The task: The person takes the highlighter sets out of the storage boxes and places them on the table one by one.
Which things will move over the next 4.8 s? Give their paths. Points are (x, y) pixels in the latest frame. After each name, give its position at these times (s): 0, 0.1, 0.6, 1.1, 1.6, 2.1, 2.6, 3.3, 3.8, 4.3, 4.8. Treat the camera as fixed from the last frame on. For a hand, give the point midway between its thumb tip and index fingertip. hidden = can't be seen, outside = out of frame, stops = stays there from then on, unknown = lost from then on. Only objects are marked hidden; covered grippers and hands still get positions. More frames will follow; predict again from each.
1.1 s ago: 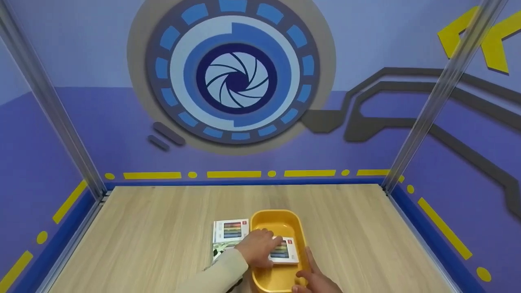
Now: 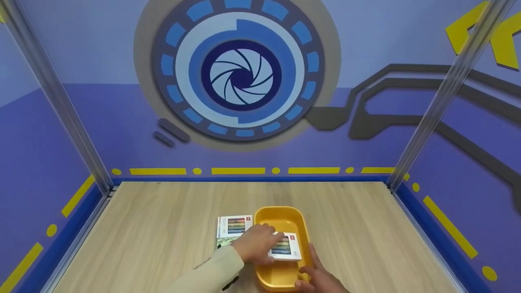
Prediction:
white highlighter set box: (282, 247) (282, 247) (280, 248) (277, 249) (271, 249) (264, 253) (253, 256) (240, 254) (231, 259) (236, 267) (238, 271)
left hand: (283, 252) (283, 253) (281, 254) (276, 255) (271, 255) (265, 258) (253, 259) (240, 259) (231, 263) (234, 271) (238, 276)
right hand: (305, 267) (302, 271) (300, 276) (301, 276) (298, 281) stops

